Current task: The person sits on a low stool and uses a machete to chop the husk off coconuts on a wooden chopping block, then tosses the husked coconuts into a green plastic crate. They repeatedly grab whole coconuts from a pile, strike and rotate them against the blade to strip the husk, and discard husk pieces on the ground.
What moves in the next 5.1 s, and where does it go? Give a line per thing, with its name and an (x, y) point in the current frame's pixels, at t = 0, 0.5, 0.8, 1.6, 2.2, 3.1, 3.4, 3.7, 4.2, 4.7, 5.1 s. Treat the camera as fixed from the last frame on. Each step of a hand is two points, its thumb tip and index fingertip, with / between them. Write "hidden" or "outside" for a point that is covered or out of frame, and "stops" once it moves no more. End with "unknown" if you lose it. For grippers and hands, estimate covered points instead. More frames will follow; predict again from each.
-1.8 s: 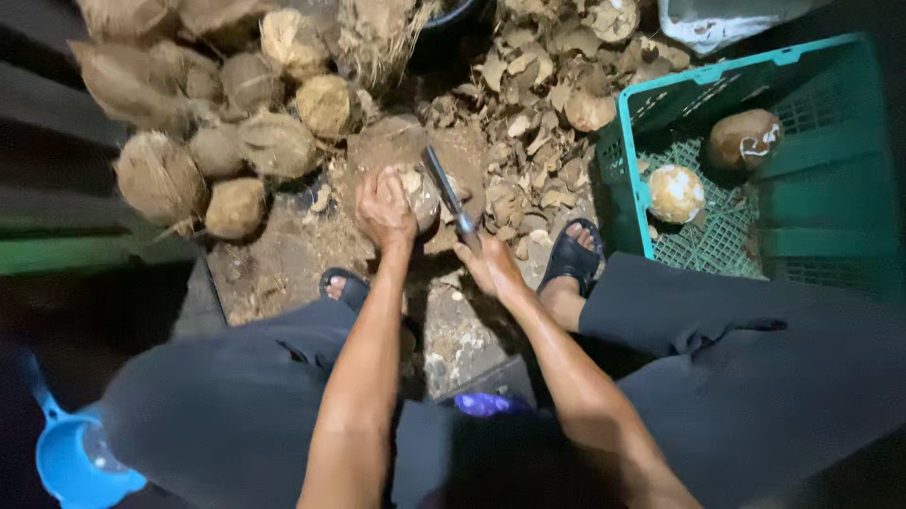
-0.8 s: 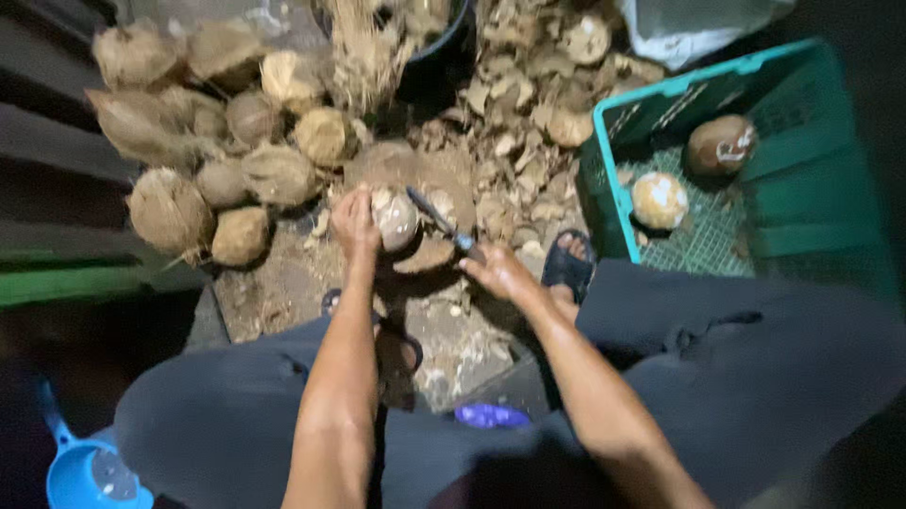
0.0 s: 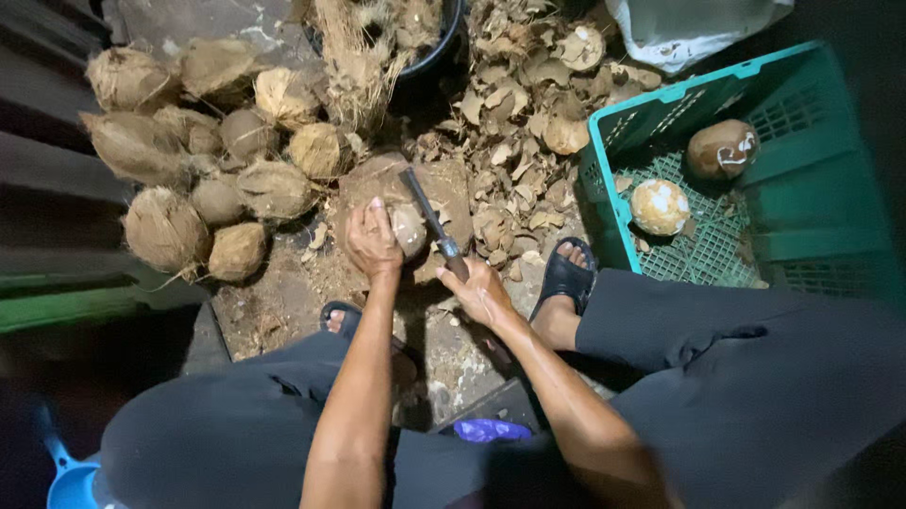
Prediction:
machete with wooden handle: (443, 239) (449, 236) (465, 215) (468, 216) (449, 224) (438, 236) (446, 227) (452, 223) (449, 229) (448, 230) (457, 229)
right hand: (441, 267)/(460, 279) (445, 267)/(460, 279) (451, 255)/(457, 266) (464, 241)/(477, 248) (444, 256)/(463, 268) (434, 260)/(451, 275) (441, 257)/(454, 265) (445, 255)/(460, 269) (442, 256)/(452, 257) (441, 261)/(456, 268) (442, 259)/(452, 269)

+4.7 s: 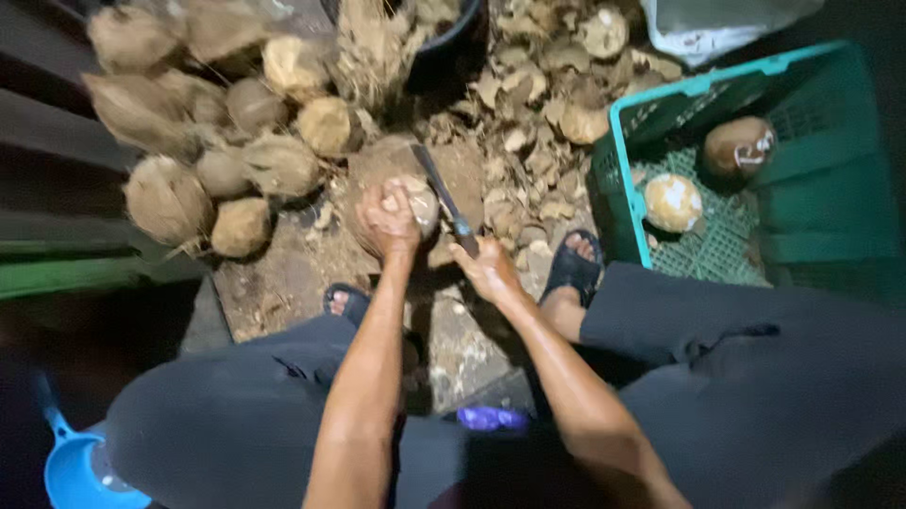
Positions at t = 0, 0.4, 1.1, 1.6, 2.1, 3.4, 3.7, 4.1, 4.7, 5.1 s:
machete with wooden handle: (457, 219) (466, 219) (456, 228) (472, 207) (455, 226) (458, 212) (462, 232) (456, 223) (504, 191) (446, 227)
partly shelled pale coconut: (405, 206) (404, 211) (396, 215) (391, 215) (399, 218) (392, 220) (398, 214) (393, 216) (375, 219) (392, 217)
left hand: (396, 187)/(385, 193) (394, 187)/(382, 187) (406, 196)/(359, 179) (378, 181)/(363, 188) (386, 188)/(368, 194) (386, 194)/(356, 200) (393, 194)/(370, 193) (383, 196)/(361, 193) (345, 186)/(343, 182) (382, 190)/(376, 189)
right hand: (448, 251)/(463, 258) (450, 249)/(459, 259) (446, 256)/(463, 270) (456, 238)/(468, 258) (446, 254)/(461, 273) (444, 248)/(459, 266) (455, 259)/(467, 263) (445, 253)/(456, 269) (486, 224)/(498, 240) (441, 253)/(460, 272)

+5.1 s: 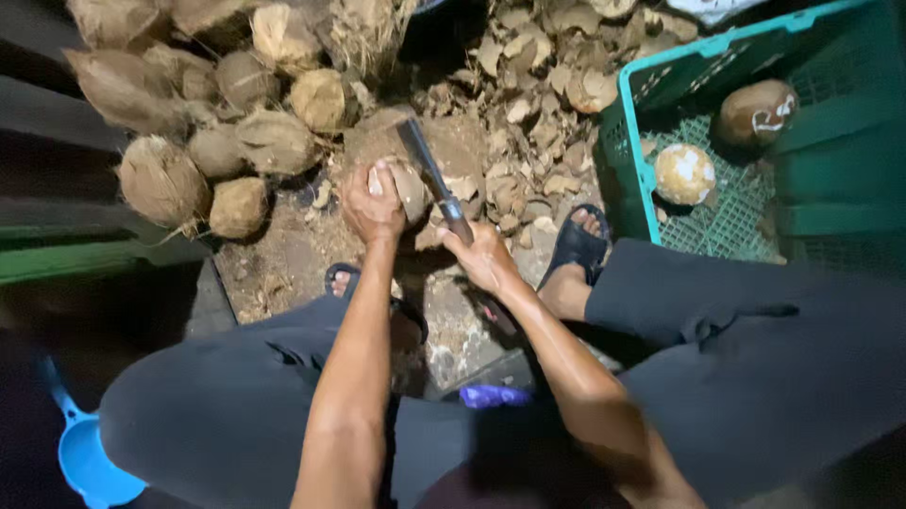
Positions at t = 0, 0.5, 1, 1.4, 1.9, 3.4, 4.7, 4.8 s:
machete with wooden handle: (446, 202) (450, 203) (443, 202) (451, 207) (445, 209) (459, 198) (547, 151) (513, 157)
left hand: (380, 164)/(373, 164) (380, 163)/(371, 163) (383, 169)/(375, 166) (387, 170)/(380, 168) (374, 168)/(366, 168) (393, 149)/(374, 164) (425, 178)/(374, 142) (434, 191)/(376, 149)
right hand: (441, 229)/(461, 248) (446, 226)/(458, 235) (441, 236)/(451, 230) (443, 235)/(457, 249) (443, 236)/(459, 250) (453, 232)/(474, 241) (523, 182)/(530, 193) (498, 189)/(508, 204)

